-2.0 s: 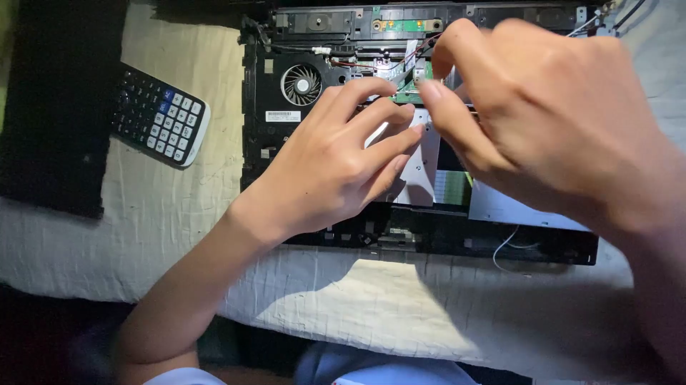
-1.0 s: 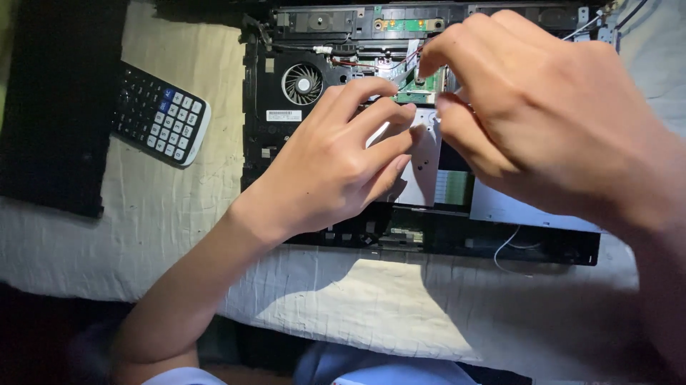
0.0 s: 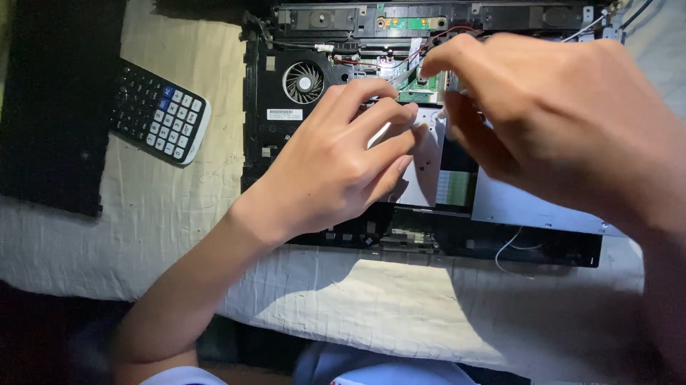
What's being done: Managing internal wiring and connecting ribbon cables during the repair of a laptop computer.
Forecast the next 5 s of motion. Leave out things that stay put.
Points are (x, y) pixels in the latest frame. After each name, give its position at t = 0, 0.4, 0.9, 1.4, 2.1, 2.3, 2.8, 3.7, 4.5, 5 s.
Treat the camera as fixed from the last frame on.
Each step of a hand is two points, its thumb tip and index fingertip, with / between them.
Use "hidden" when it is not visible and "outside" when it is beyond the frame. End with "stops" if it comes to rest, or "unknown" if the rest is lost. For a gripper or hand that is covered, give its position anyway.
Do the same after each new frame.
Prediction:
white precision screwdriver: (446, 112) (485, 65) (510, 47) (496, 77) (480, 86) (470, 96) (467, 94) (452, 124) (464, 125) (588, 6)
left hand: (409, 151)/(407, 141) (411, 149)/(415, 129) (419, 169)/(432, 139) (432, 176)/(416, 148) (430, 180)/(423, 145) (429, 178)/(414, 148) (429, 177)/(420, 144) (421, 167)/(427, 122) (419, 164)/(423, 126) (419, 160)/(424, 119)
right hand: (458, 92)/(447, 72) (485, 30)/(486, 50) (507, 8)/(534, 35) (437, 86)/(482, 85) (441, 91)/(476, 85) (446, 100)/(457, 78) (442, 98)/(459, 83) (482, 124)/(457, 115) (516, 93)/(494, 102) (592, 37)/(578, 16)

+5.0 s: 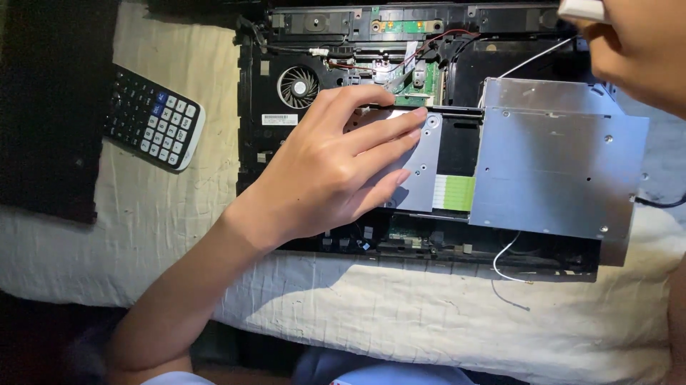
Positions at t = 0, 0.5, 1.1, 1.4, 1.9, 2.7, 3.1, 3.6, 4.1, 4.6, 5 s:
white precision screwdriver: (583, 9) (642, 27) (452, 148) (447, 151) (439, 157) (460, 136) (457, 140) (457, 146) (480, 113) (460, 126) (464, 135)
left hand: (412, 168)/(417, 128) (330, 159)/(326, 152) (334, 132)/(325, 144) (324, 116)/(325, 140) (310, 118)/(324, 143) (360, 152)/(367, 155) (367, 147)/(366, 139) (368, 153)/(358, 124) (356, 127)/(355, 118) (380, 154)/(377, 143) (395, 173)/(384, 151)
right hand: (587, 39)/(573, 18) (555, 26)/(538, 57) (422, 123)/(421, 170) (412, 131)/(423, 178) (398, 151)/(416, 186) (417, 151)/(423, 134) (411, 153)/(418, 138) (411, 162)/(415, 146) (432, 87)/(449, 131) (412, 113)/(437, 139) (411, 131)/(435, 150)

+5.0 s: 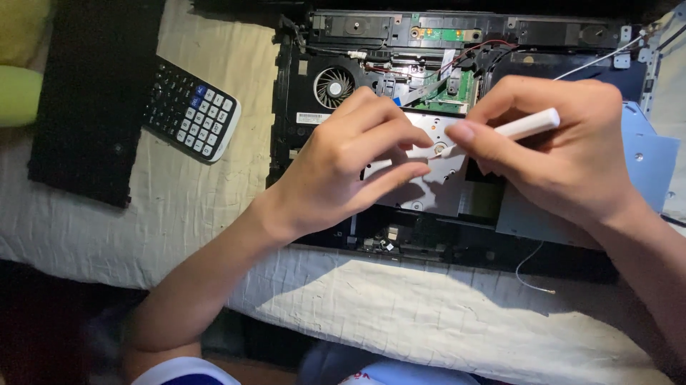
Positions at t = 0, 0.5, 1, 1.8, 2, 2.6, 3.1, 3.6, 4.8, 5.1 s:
white precision screwdriver: (504, 133) (502, 146) (484, 156) (484, 156) (484, 158) (479, 156) (479, 157) (477, 158) (534, 98) (546, 72)
left hand: (430, 167)/(423, 143) (414, 145)/(420, 131) (406, 132)/(419, 125) (403, 132)/(412, 128) (398, 123)/(407, 123) (402, 126)/(418, 122) (406, 130)/(415, 124) (402, 127)/(415, 124) (397, 122)/(397, 79) (463, 208)/(464, 157)
right hand: (450, 126)/(472, 146) (461, 147)/(464, 126) (441, 157)/(443, 135) (443, 157)/(445, 138) (443, 157)/(441, 139) (441, 152)/(439, 133) (438, 154)/(440, 135) (439, 155)/(437, 133) (480, 96)/(526, 87) (520, 58)/(521, 69)

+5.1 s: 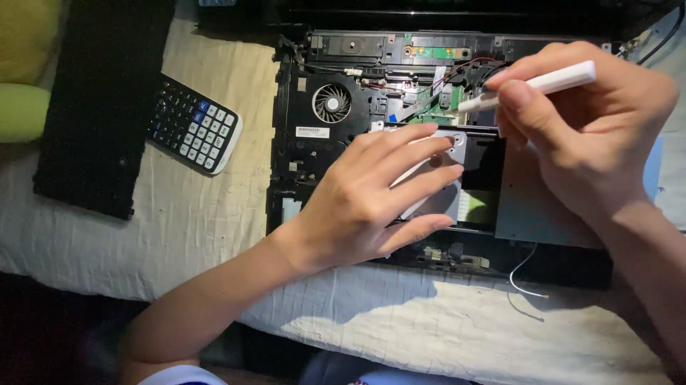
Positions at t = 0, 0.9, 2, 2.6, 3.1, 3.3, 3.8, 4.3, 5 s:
white precision screwdriver: (527, 89) (493, 114) (493, 116) (494, 118) (492, 118) (490, 118) (499, 121) (480, 131) (470, 136)
left hand: (454, 217)/(453, 169) (438, 191)/(441, 178) (438, 193)/(439, 180) (439, 193)/(438, 181) (440, 194)/(437, 183) (438, 194)/(436, 184) (440, 194)/(441, 179) stops
right hand: (502, 77)/(504, 86) (463, 100)/(483, 124) (460, 104)/(483, 127) (461, 105)/(484, 128) (460, 107)/(481, 127) (454, 111)/(479, 129) (439, 114)/(500, 113) (511, 122)/(474, 96) (463, 119)/(475, 97)

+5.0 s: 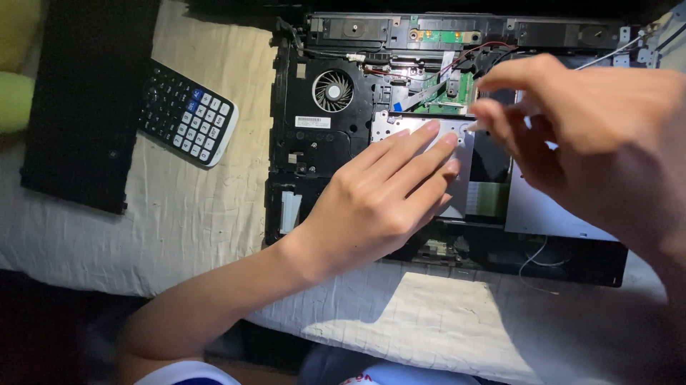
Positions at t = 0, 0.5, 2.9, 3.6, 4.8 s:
white precision screwdriver: (482, 124) (481, 126) (487, 104) hidden (465, 113)
left hand: (450, 188)/(448, 167) (445, 182)/(449, 167) (436, 366)/(432, 377) (473, 217)/(457, 164) (475, 206)/(447, 169)
right hand: (476, 106)/(489, 81) (474, 107)/(491, 93) (498, 107)/(492, 105) (470, 141)/(483, 125) (485, 136)/(490, 128)

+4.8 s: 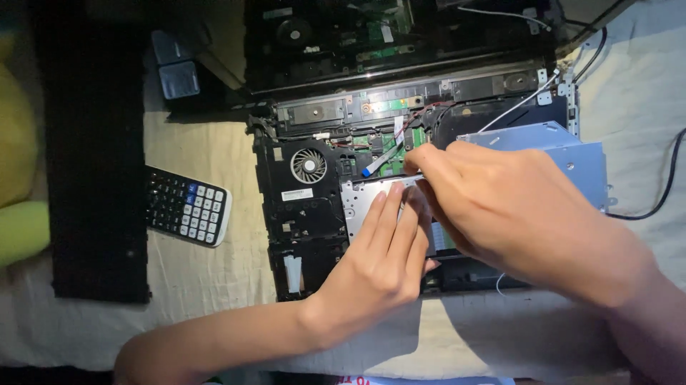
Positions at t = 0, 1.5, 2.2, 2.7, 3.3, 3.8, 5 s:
left hand: (441, 255)/(414, 221) (444, 258)/(422, 220) (445, 255)/(427, 215) (433, 250)/(422, 217) (429, 239)/(422, 225) (445, 254)/(422, 218) (424, 258)/(427, 210)
right hand: (438, 194)/(440, 188) (432, 180)/(447, 176) (428, 192)/(458, 188) (433, 193)/(442, 182) (411, 174)/(463, 185) (439, 194)/(437, 181) (431, 191)/(459, 203)

